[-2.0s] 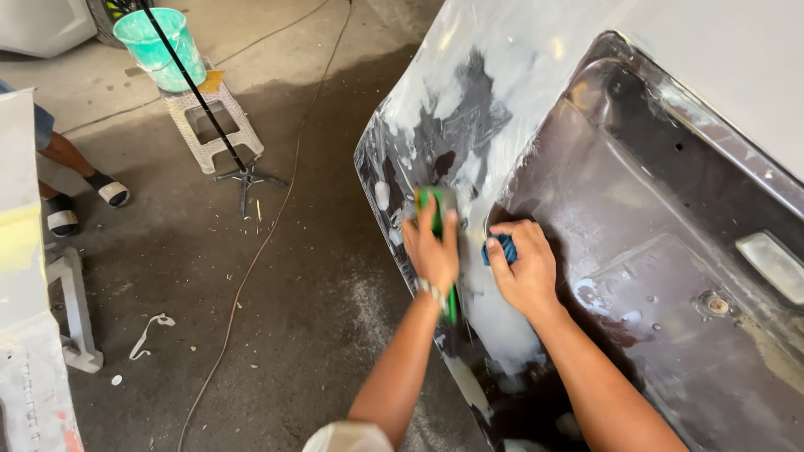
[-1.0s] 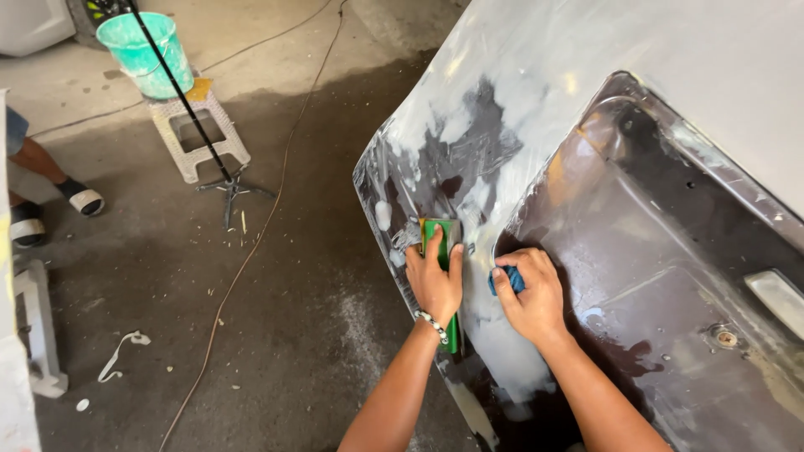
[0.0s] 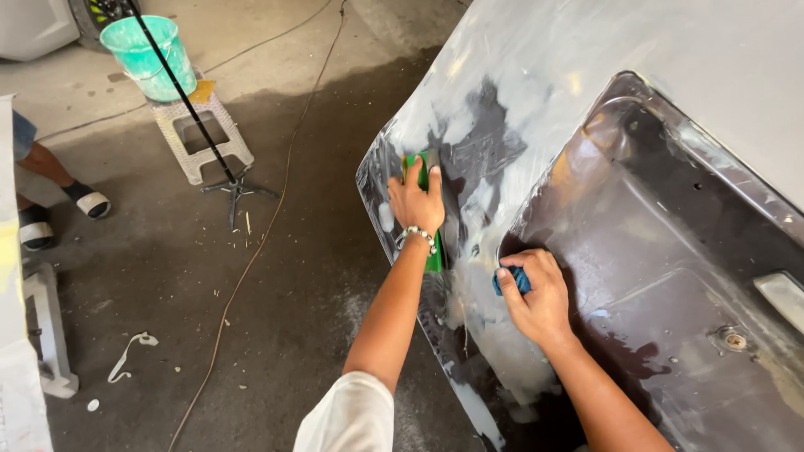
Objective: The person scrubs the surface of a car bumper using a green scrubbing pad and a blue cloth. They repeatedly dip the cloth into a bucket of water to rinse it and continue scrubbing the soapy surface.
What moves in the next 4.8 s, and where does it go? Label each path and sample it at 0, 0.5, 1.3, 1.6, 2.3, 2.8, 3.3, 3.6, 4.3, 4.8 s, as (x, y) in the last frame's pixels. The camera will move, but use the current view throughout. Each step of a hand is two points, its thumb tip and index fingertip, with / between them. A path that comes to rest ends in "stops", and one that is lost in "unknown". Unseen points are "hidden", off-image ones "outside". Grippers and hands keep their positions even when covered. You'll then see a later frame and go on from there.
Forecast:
green sanding block: (422, 211) (432, 233) (431, 242) (414, 220) (427, 229) (416, 219) (427, 239) (490, 312) (403, 308) (374, 355)
blue cloth: (511, 281) (510, 278) (512, 277) (509, 279) (511, 274) (508, 275) (503, 270) (521, 253) (498, 269) (506, 268)
left hand: (441, 178)/(422, 165) (444, 190)/(423, 177) (446, 200)/(425, 184) (435, 190)/(415, 177) (444, 197)/(424, 182) (437, 188)/(416, 174) (444, 204)/(423, 189) (510, 315)/(492, 284) (421, 280)/(405, 261) (392, 324)/(376, 304)
right hand: (500, 270)/(506, 264) (500, 271)/(507, 263) (500, 268)/(507, 261) (498, 266)/(505, 259) (497, 266)/(503, 258) (497, 264)/(503, 257) (493, 263)/(499, 256) (516, 241)/(518, 238) (480, 297)/(491, 294) (425, 180)/(424, 154)

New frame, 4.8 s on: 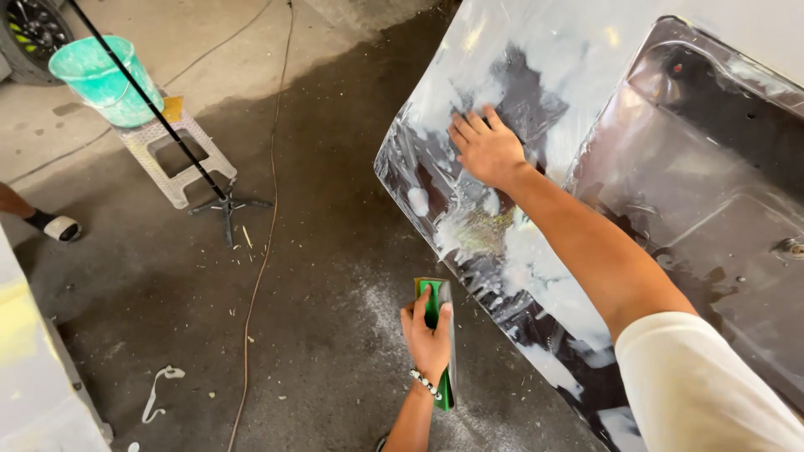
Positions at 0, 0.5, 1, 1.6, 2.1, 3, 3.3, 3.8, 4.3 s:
green sanding block: (436, 339) (461, 350) (520, 372) (471, 356) (468, 368) (656, 318) (655, 318) (634, 309) (626, 304)
blue cloth: (559, 234) (567, 231) (641, 350) (480, 185) (521, 251) (696, 339) (702, 342) (680, 331) (673, 321)
left hand: (448, 307)/(428, 290) (474, 315)/(453, 296) (533, 338)/(509, 312) (482, 323)/(459, 301) (477, 331)/(456, 309) (597, 308)/(557, 276) (529, 282)/(485, 259) (515, 251)/(477, 225) (509, 199)/(480, 169)
right hand: (460, 158)/(455, 132) (554, 285)/(524, 254) (630, 374)/(619, 325) (451, 215)/(437, 176) (501, 306)/(488, 282) (662, 336)/(675, 327) (663, 331)/(677, 322) (641, 322)/(658, 313) (633, 314)/(652, 307)

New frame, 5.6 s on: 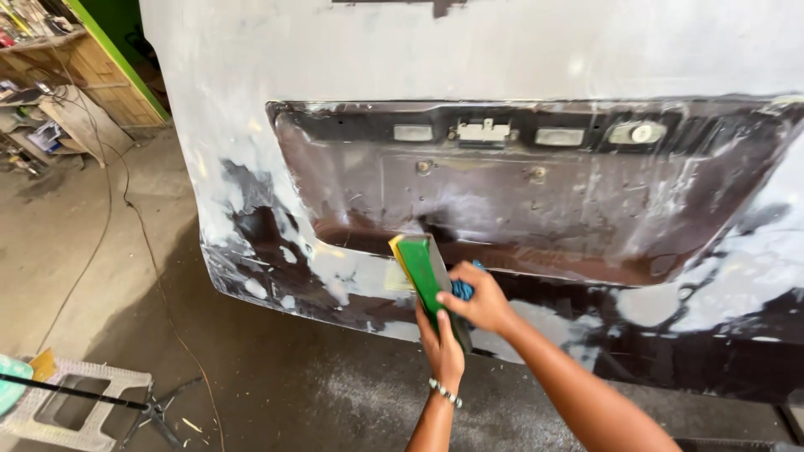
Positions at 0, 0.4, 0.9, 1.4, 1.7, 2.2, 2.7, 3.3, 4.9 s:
green sanding block: (430, 289) (535, 359) (686, 442) outside outside outside outside outside hidden
blue cloth: (464, 288) (563, 378) outside outside outside outside outside outside hidden
left hand: (443, 310)/(423, 292) (554, 388)/(516, 357) outside/(663, 442) outside outside outside outside outside outside
right hand: (443, 297)/(451, 283) (554, 359)/(545, 357) outside outside outside outside outside outside unknown

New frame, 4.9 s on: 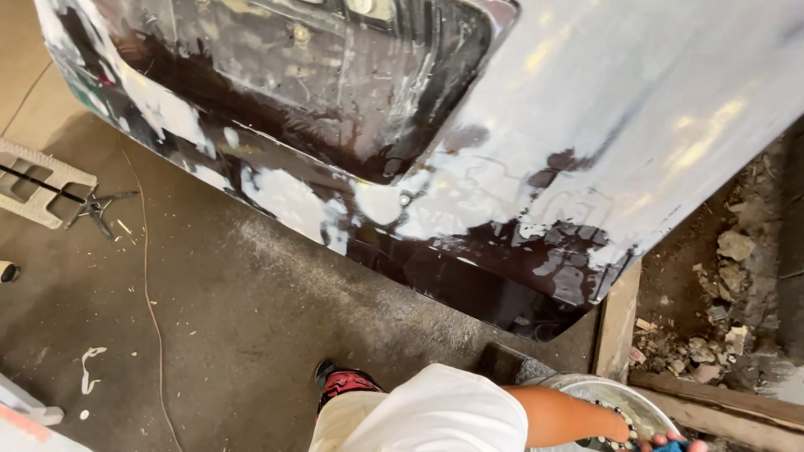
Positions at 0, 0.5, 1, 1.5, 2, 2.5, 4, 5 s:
green sanding block: hidden hidden (352, 167) (261, 180) (181, 165) (162, 173) (150, 166) (149, 168)
blue cloth: hidden hidden (491, 211) (258, 133) (161, 102) (117, 89) (111, 82) (112, 82)
left hand: outside/(706, 429) (679, 393)/(690, 364) (363, 190)/(346, 166) (262, 164)/(241, 179) (186, 150)/(162, 157) (163, 155)/(143, 155) (141, 137)/(123, 139) (157, 147)/(137, 143)

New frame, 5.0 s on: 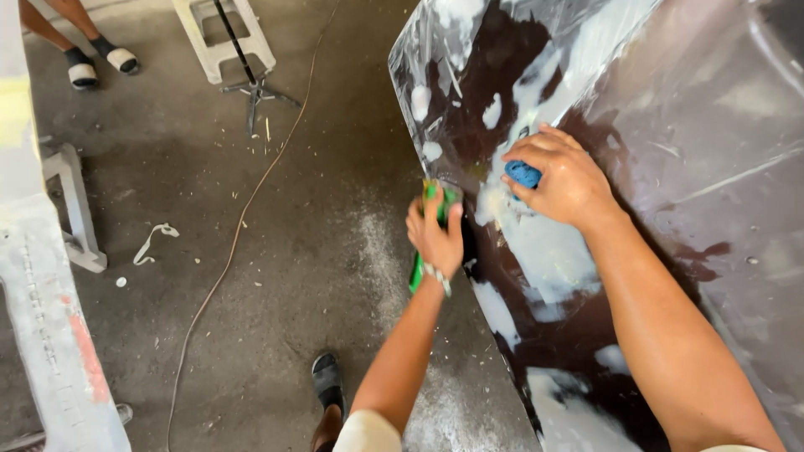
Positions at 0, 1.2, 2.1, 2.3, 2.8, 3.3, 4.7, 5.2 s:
green sanding block: (435, 232) (434, 238) (439, 259) (468, 319) (458, 293) (450, 206) (451, 169) (466, 182)
blue cloth: (523, 175) (522, 172) (518, 175) (519, 176) (514, 174) (519, 167) (545, 146) (546, 148)
left hand: (461, 219)/(443, 199) (455, 214)/(435, 196) (465, 243)/(443, 225) (488, 287)/(463, 266) (479, 260)/(455, 240) (477, 176)/(455, 158) (483, 138)/(459, 114) (491, 136)/(470, 110)
right hand: (507, 181)/(507, 165) (505, 179)/(508, 163) (506, 182)/(508, 165) (507, 180)/(507, 165) (503, 180)/(504, 165) (505, 171)/(506, 155) (532, 137)/(536, 136) (531, 141)/(536, 139)

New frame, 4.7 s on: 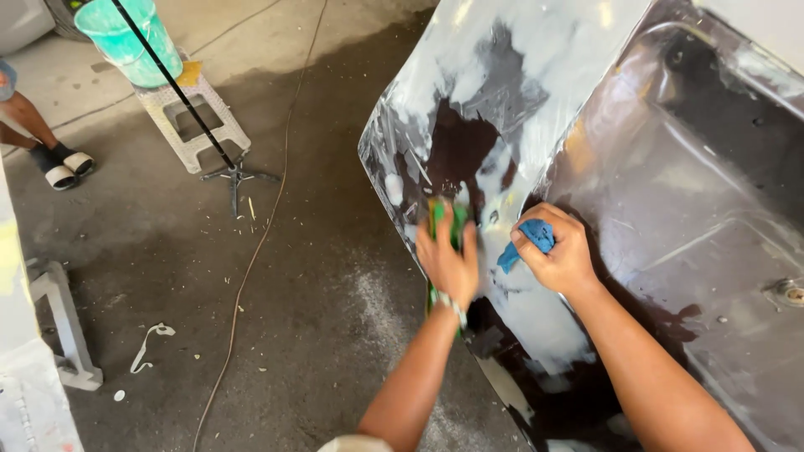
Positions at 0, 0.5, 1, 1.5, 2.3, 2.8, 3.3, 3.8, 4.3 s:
green sanding block: (447, 257) (462, 268) (466, 259) (460, 200) (476, 174) (485, 194) (492, 276) (483, 275) (476, 282)
blue cloth: (530, 241) (532, 242) (529, 240) (530, 240) (545, 233) (554, 228) (563, 231) (554, 239) (559, 277)
left hand: (473, 227)/(448, 207) (480, 225)/(458, 203) (491, 228)/(470, 205) (486, 169)/(465, 149) (509, 143)/(486, 121) (524, 171)/(503, 142) (520, 258)/(501, 227) (519, 256)/(499, 223) (510, 263)/(486, 234)
right hand: (517, 234)/(520, 233) (517, 237)/(521, 234) (518, 236)/(523, 232) (516, 237)/(521, 234) (532, 223)/(533, 222) (550, 210)/(545, 211) (572, 218)/(550, 219) (567, 224)/(549, 225) (561, 261)/(560, 237)

